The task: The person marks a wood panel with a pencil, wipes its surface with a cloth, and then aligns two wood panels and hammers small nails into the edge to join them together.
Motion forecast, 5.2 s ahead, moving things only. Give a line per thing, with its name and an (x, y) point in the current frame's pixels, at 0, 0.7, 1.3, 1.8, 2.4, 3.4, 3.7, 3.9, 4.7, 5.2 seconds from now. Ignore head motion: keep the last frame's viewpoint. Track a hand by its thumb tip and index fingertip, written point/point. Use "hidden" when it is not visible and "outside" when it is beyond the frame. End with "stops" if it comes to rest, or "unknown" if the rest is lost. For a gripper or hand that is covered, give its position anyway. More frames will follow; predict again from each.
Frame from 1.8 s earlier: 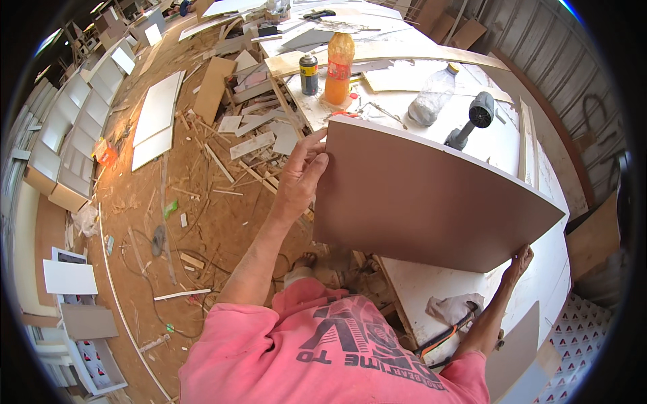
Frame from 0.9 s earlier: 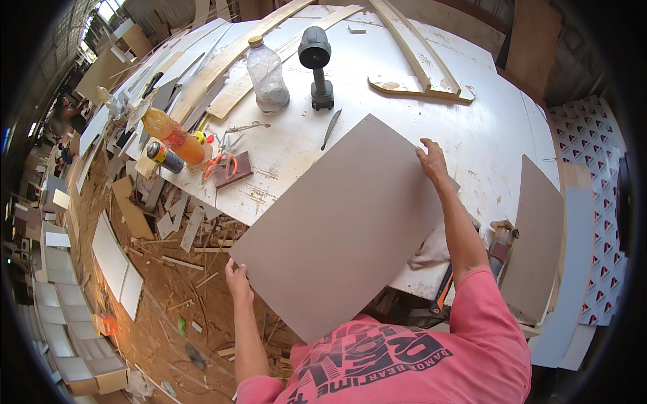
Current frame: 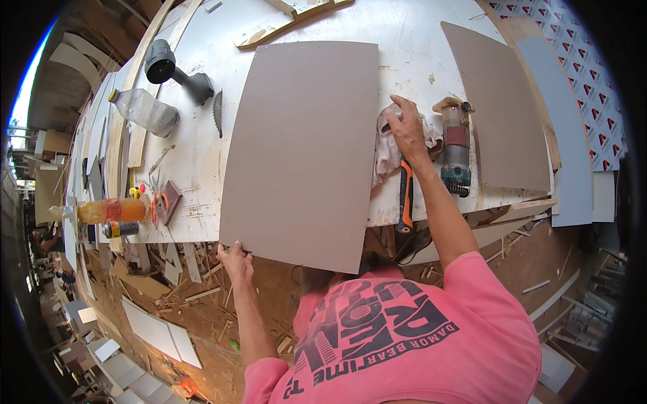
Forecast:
large grey-brown wood panel: (303, 151) (315, 161) stops
claw hammer with orange and black handle: (406, 187) (415, 165) (289, 200) (205, 203) stops
left hand: (238, 241)/(224, 237) (248, 246)/(248, 244) (249, 253)/(249, 248) (255, 247)/(253, 230) (252, 246)/(258, 236) stops
right hand: (389, 115)/(393, 100) (417, 184)/(428, 156) (303, 227)/(312, 196) (217, 220)/(216, 198) (255, 222)/(260, 206) (265, 245)/(264, 247) (270, 244)/(268, 247) (274, 245)/(275, 247) (282, 247)/(285, 249) (279, 250)/(281, 248)

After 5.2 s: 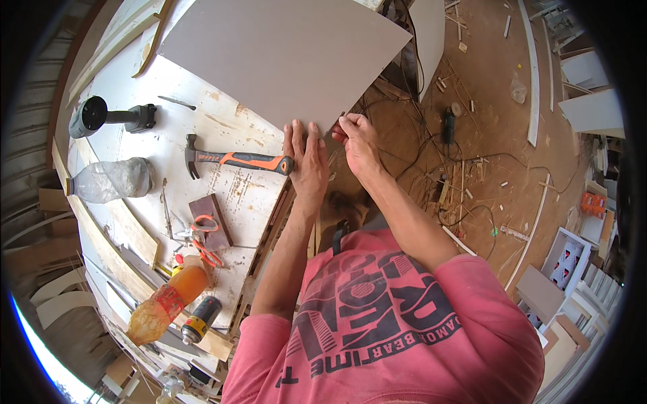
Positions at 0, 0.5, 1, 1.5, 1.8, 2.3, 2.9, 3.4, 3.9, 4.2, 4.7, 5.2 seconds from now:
left hand: (319, 143)/(313, 125) (319, 146)/(313, 126) (321, 163)/(318, 140) (318, 138)/(314, 110) (317, 139)/(313, 112) (315, 139)/(313, 113) (315, 139)/(312, 113) (312, 139)/(313, 108) (307, 145)/(312, 113) (308, 146)/(315, 110) stops
right hand: (343, 118)/(343, 119) (341, 119)/(341, 120) (334, 120)/(335, 120) (333, 121)/(334, 122) (332, 122)/(333, 126) (332, 124)/(332, 123) (330, 124)/(328, 125) (332, 117)/(319, 117) (327, 126)/(312, 125) (329, 121)/(315, 118) (327, 130)/(312, 136) (323, 137)/(308, 143)

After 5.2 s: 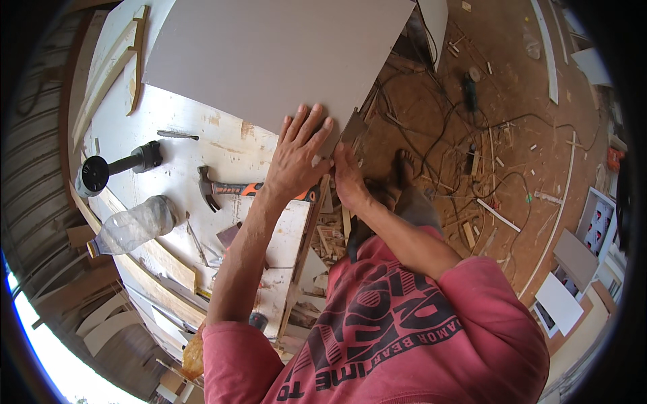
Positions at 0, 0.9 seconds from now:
left hand: (325, 160)/(331, 118) (339, 166)/(327, 127)
right hand: (342, 142)/(327, 150) (429, 170)/(429, 171)

